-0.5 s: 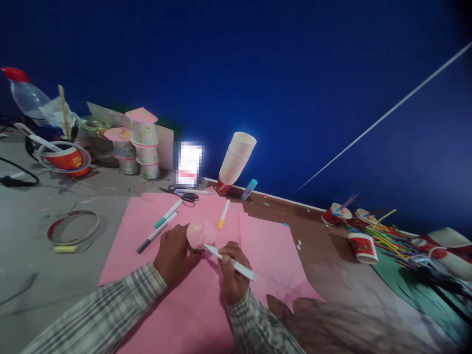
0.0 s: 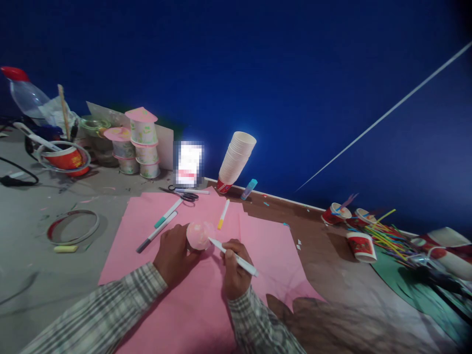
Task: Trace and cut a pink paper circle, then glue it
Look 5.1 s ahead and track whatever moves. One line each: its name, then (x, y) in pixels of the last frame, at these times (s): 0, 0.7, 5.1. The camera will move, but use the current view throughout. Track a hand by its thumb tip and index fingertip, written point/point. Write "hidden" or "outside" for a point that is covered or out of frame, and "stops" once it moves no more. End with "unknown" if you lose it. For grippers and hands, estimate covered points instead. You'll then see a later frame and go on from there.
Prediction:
decorated paper cup with pink cone lid: (200, 235) (199, 235) (113, 117)
white marker: (234, 257) (233, 256) (219, 255)
right hand: (229, 251)/(222, 248) (229, 249)/(222, 247) (207, 255)/(207, 243)

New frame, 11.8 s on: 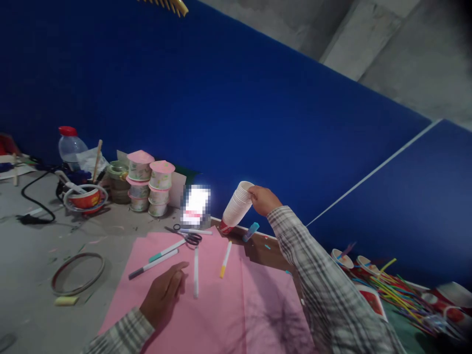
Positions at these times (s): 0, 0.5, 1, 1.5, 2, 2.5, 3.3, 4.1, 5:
marker with grey cap: (153, 264) (153, 264) (153, 264) (153, 264) (153, 264) (153, 264) (161, 259) (150, 267) (161, 255)
white paper cup: (244, 193) (260, 174) (217, 252) (227, 254) (226, 253) (225, 253) (223, 255) (219, 254) (199, 264)
left hand: (178, 272)/(187, 262) (179, 271)/(187, 267) (168, 267)/(177, 256) (190, 263)/(194, 257) (199, 257)/(197, 259) (200, 256)/(198, 255) (158, 320)/(169, 278) (154, 314)/(148, 290) (157, 259)/(160, 258)
right hand: (251, 195)/(245, 197) (271, 172)/(268, 176) (226, 265)/(221, 267) (231, 271)/(229, 266) (232, 269)/(229, 264) (231, 269)/(228, 265) (228, 271)/(226, 265) (225, 273)/(220, 267) (204, 287)/(198, 281)

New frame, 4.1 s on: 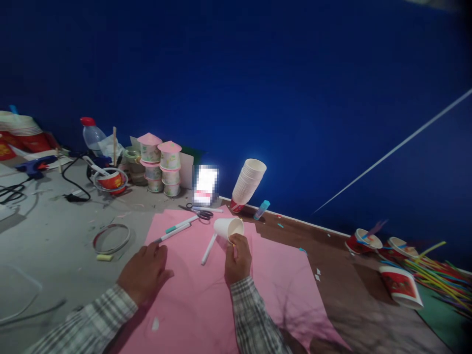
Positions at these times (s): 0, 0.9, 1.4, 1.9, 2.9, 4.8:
marker with grey cap: (167, 237) (176, 228) (176, 228) (172, 226) stops
white paper cup: (229, 229) (210, 237) (202, 228) stops
pink paper sheet with curved cutouts: (285, 286) (285, 286) (285, 286) (288, 278) (211, 264) (157, 206)
left hand: (172, 274)/(166, 255) (172, 231)/(175, 230) (176, 229)/(181, 228) (179, 236)/(184, 234) (188, 254)/(184, 257) (149, 217)/(148, 210)
right hand: (233, 244)/(228, 238) (212, 254)/(206, 248) (248, 259)/(255, 245) (266, 265)/(264, 274) (244, 256)/(244, 261) (199, 207)/(199, 206)

